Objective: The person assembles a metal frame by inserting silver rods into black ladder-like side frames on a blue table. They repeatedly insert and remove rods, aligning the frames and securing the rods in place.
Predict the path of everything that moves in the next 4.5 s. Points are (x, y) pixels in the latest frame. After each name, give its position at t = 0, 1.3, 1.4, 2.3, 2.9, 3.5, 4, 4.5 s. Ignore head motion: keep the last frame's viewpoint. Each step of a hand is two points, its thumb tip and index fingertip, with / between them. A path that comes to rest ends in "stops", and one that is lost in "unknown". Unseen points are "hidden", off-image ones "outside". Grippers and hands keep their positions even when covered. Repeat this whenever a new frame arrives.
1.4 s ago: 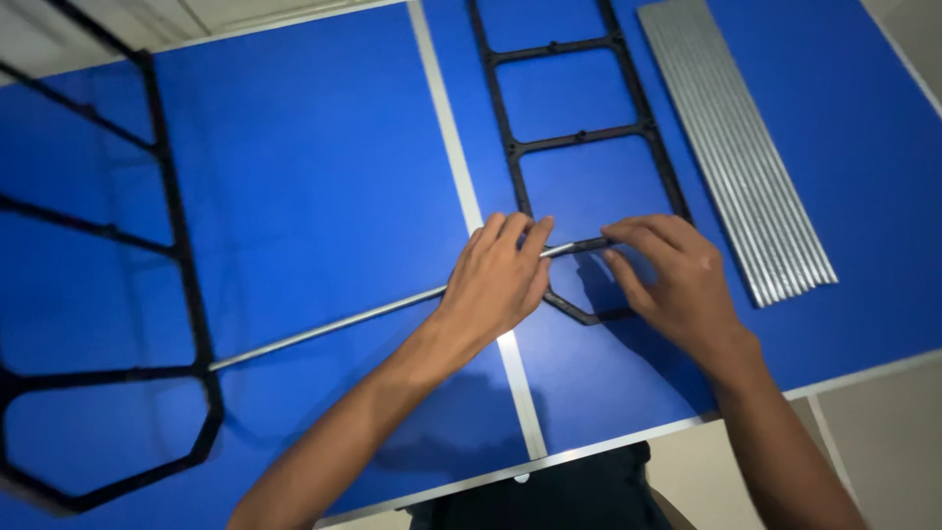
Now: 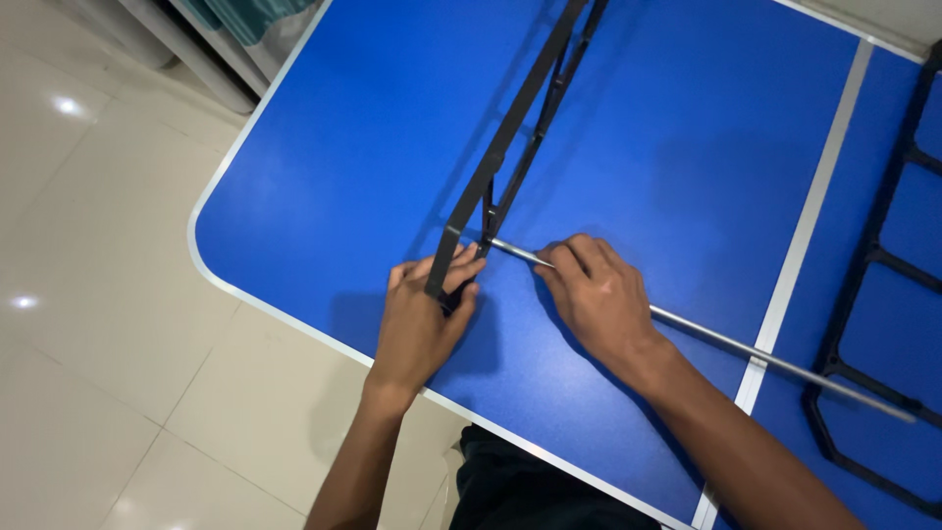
black ladder-like side frame: (556, 74) (550, 69) (551, 69) (525, 79) (552, 113) stops
silver metal rod: (692, 327) (708, 341) (708, 342) (700, 321) (684, 306) (706, 292) (798, 310) outside
left hand: (476, 289)/(481, 265) (476, 285)/(479, 266) (475, 283)/(479, 265) (444, 278)/(352, 232) (450, 271)/(418, 226) (474, 284)/(491, 244) (552, 223)/(566, 207) outside
right hand: (538, 270)/(548, 261) (541, 270)/(554, 270) (542, 267)/(555, 270) (536, 276)/(554, 264) (532, 322)/(533, 298) (549, 302)/(540, 271) (805, 336)/(811, 307) outside

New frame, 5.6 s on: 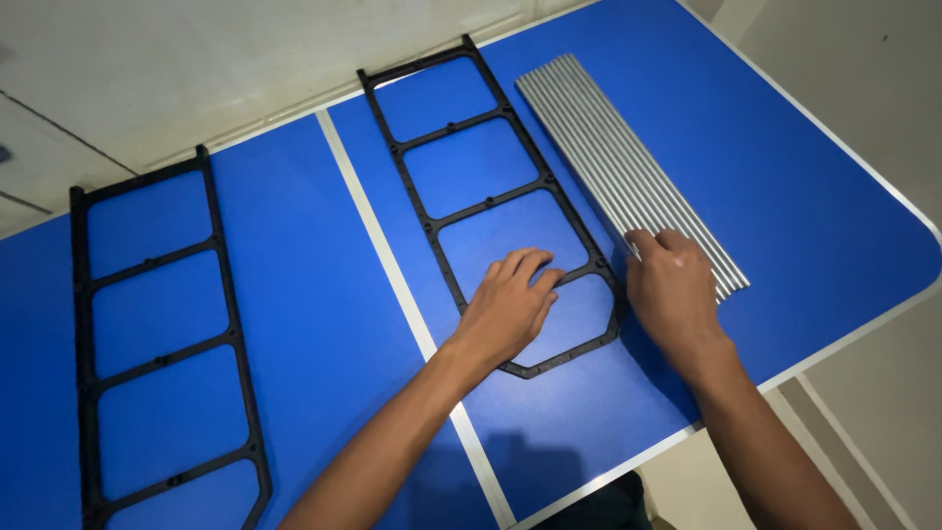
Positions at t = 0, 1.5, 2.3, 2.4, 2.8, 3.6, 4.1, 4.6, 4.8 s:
black ladder-like side frame: (162, 361) (162, 361) (162, 361) (162, 361) (133, 386) (125, 380) (180, 358) (204, 366) (199, 370)
black ladder-like side frame: (490, 203) (284, 289) (255, 311) (252, 316) (248, 320) (241, 336) (258, 329) (260, 339) (265, 337)
left hand: (554, 298)/(559, 276) (268, 393)/(252, 366) (203, 387)/(204, 383) (199, 389)/(197, 378) (159, 393)/(151, 370) (153, 391)/(153, 354) (210, 384)/(219, 338) (225, 387)/(233, 347) (221, 386)/(231, 348)
right hand: (635, 259)/(633, 236) (385, 367)/(379, 349) (371, 395)/(360, 369) (370, 394)/(358, 370) (369, 396)/(357, 368) (365, 394)/(354, 357) (378, 386)/(370, 367) (369, 415)/(372, 387) (373, 410)/(374, 386)

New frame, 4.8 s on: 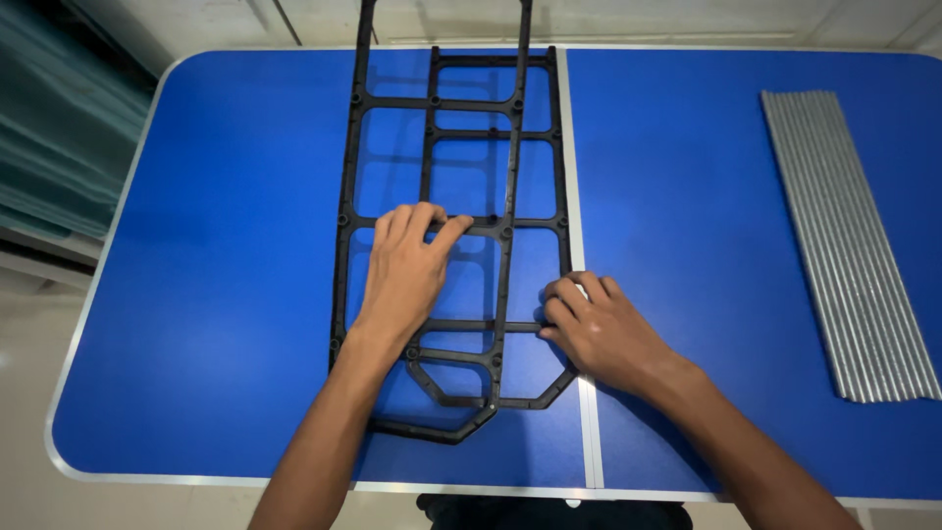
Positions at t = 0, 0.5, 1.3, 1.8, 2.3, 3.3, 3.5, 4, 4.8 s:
black ladder-like side frame: (427, 224) (434, 229) (447, 250) (433, 266) (415, 279) (415, 279) (415, 279) (415, 279) (397, 302)
black ladder-like side frame: (493, 224) (526, 217) (655, 218) (644, 206) (654, 227) (619, 244) stops
silver metal rod: hidden hidden hidden hidden hidden (804, 239) (702, 218) (647, 116) (622, 45)
left hand: (438, 246)/(466, 219) (454, 246)/(471, 223) (460, 265)/(479, 248) (447, 278)/(473, 257) (698, 282)/(722, 261) (680, 250)/(721, 224) (591, 180)/(650, 140) (471, 172)/(478, 151) (428, 118)/(427, 88)
right hand: (543, 336)/(552, 316) (599, 331)/(570, 310) (630, 334)/(618, 298) (521, 355)/(508, 306) (745, 282)/(782, 254) (804, 267)/(813, 238) (755, 250)/(743, 223) (537, 206)/(541, 168) (498, 94)/(529, 74)

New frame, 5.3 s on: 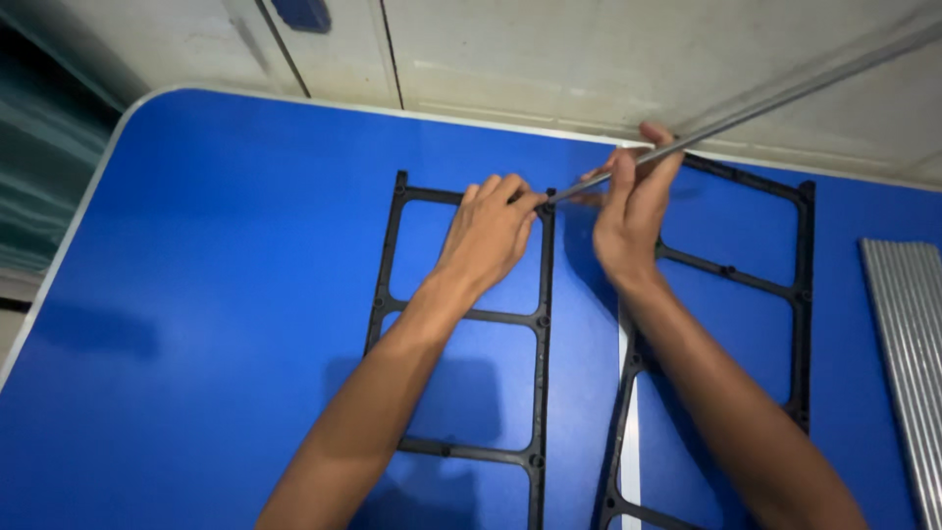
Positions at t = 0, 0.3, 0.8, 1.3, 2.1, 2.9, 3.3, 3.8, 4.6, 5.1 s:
black ladder-like side frame: (453, 405) (455, 387) (461, 383) (459, 391) (463, 390) (463, 388) (448, 393) (369, 404) (280, 411) (284, 447)
silver metal rod: (743, 115) (782, 95) (793, 32) (781, 37) (646, 49) (634, 19) (774, 15) (703, 119) (576, 235) (571, 236)
left hand: (532, 219)/(543, 203) (533, 219)/(541, 199) (535, 220)/(543, 199) (534, 220)/(540, 200) (529, 215)/(530, 197) (529, 213)/(531, 195) (544, 254)/(519, 229) (481, 219)/(478, 194) (402, 214)/(398, 188) (576, 242)/(581, 222)
right hand: (623, 155)/(643, 126) (613, 154)/(637, 122) (575, 175)/(608, 124) (573, 177)/(603, 126) (555, 188)/(561, 180) (545, 191)/(556, 183) (547, 191)/(555, 190) (510, 199)/(495, 207) (584, 245)/(555, 224) (597, 250)/(591, 230)

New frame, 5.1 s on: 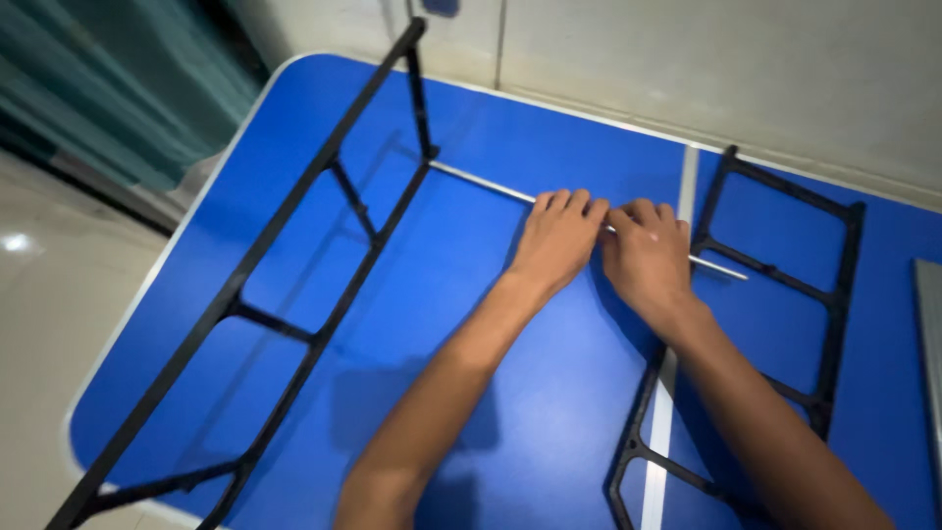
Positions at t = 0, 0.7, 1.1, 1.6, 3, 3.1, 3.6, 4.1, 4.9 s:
black ladder-like side frame: (277, 321) (507, 183) stops
black ladder-like side frame: (746, 371) (730, 355) (780, 341) (810, 385) (856, 461) (856, 464) (839, 470) (833, 474) (838, 456)
silver metal rod: (586, 218) (555, 195) (553, 192) (559, 192) (568, 182) (568, 182) (570, 184) stops
left hand: (590, 224)/(599, 206) (669, 229)/(693, 218) (675, 225)/(691, 216) (670, 227)/(693, 215) (695, 205)/(708, 202) (696, 206)/(709, 202) (703, 211)/(715, 207) (706, 211)/(719, 206) (709, 214)/(721, 199)
right hand: (608, 234)/(606, 214) (806, 300)/(863, 256) (879, 239)/(848, 211) (791, 260)/(780, 259) (748, 300)/(760, 247) (739, 301)/(762, 244) (738, 316)/(796, 209) (736, 314)/(774, 220) (728, 316)/(772, 243)

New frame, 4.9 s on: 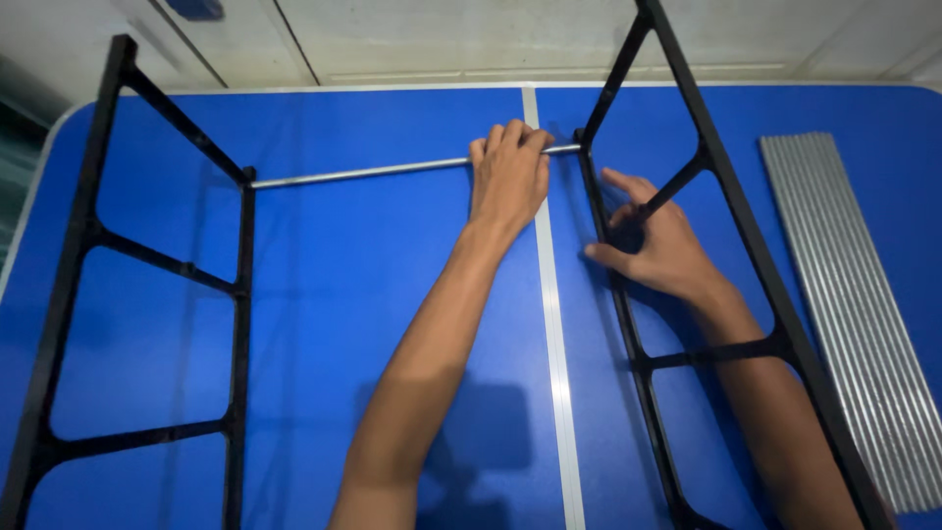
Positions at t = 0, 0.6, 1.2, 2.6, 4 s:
black ladder-like side frame: (709, 355) (664, 318) (625, 339) (643, 329) (643, 329)
silver metal rod: (417, 166) (376, 172) stops
silver metal rod: hidden hidden (753, 295) (685, 309) (271, 234)
left hand: (544, 160)/(550, 142) (734, 187)/(747, 154) (848, 335)/(816, 280) (484, 303)/(572, 267) (166, 250)/(145, 216)
right hand: (590, 255)/(604, 172) (733, 315)/(757, 266) (739, 336)/(757, 322) (787, 388)/(813, 357) (219, 240)/(193, 210)

